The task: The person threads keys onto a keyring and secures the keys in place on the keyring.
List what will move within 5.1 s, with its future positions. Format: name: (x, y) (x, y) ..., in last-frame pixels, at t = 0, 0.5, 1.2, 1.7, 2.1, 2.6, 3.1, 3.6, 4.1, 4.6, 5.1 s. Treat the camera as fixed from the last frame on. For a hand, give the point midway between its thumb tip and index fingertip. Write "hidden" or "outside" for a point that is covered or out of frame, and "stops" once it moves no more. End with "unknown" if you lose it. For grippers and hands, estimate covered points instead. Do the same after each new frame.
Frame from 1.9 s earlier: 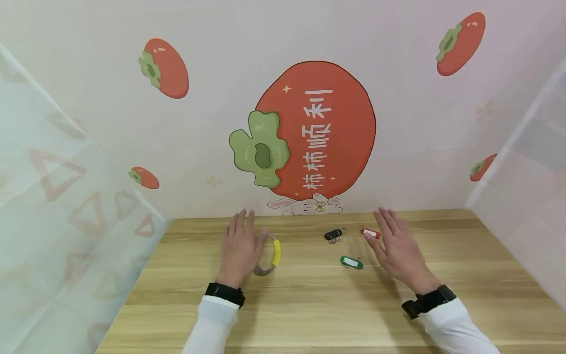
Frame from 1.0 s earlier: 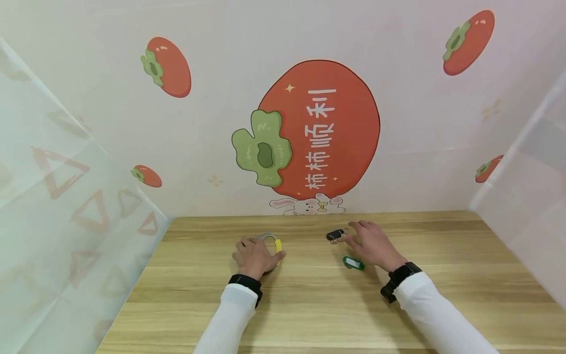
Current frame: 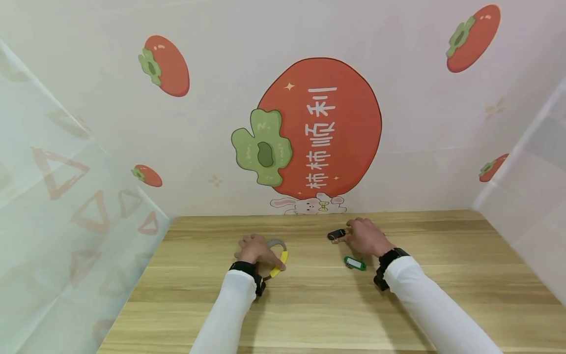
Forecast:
metal keyring with yellow grip: (272, 258) (272, 258) (275, 256) (277, 253) (283, 249) (287, 246) (288, 243) (292, 238) (297, 235) stops
key with black tag: (336, 235) (336, 235) (336, 235) (336, 235) (337, 235) (337, 234) (343, 231) (339, 228) (329, 228) (322, 231) (322, 235)
left hand: (267, 257) (268, 258) (273, 259) (275, 255) (280, 254) (282, 248) (284, 244) (287, 236) (292, 235) stops
right hand: (343, 233) (342, 233) (341, 234) (343, 237) (346, 238) (341, 227) (341, 219) (336, 215) (326, 216) (319, 219) (318, 223)

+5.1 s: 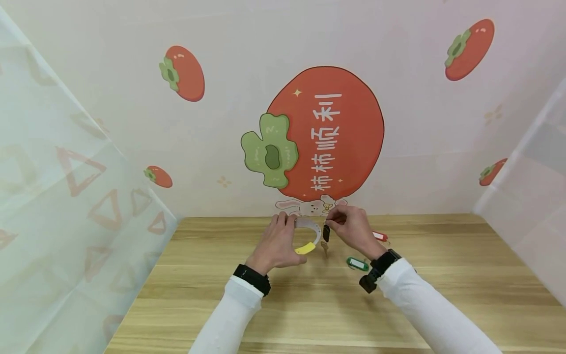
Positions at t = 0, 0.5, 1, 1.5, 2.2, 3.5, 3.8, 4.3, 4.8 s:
right hand: (323, 223) (324, 225) (324, 230) (323, 229) (322, 230) (323, 227) (323, 225) (326, 227) (325, 235)

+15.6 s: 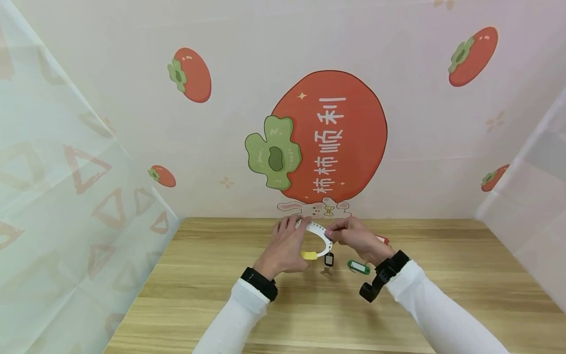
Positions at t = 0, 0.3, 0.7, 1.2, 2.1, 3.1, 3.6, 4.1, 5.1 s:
metal keyring with yellow grip: (315, 240) (313, 238) (312, 240) (310, 239) (311, 241) (305, 238) stops
key with black tag: (329, 260) (324, 261) (325, 265) (322, 267) (321, 268) (314, 268) stops
right hand: (322, 235) (319, 238) (317, 238) (316, 239) (317, 241) (336, 233) (362, 230) (381, 245) (379, 231)

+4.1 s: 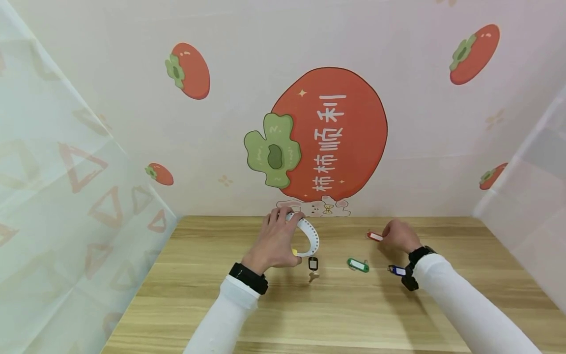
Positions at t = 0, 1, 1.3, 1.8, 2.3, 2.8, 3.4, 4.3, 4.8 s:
key with red tag: (376, 237) (376, 232) (373, 228) (361, 228) (353, 228) (354, 228) (352, 229) (343, 240) (340, 245)
right hand: (380, 244) (379, 229) (369, 220) (359, 217) (351, 216) (349, 218) (347, 217) (337, 228) (335, 233)

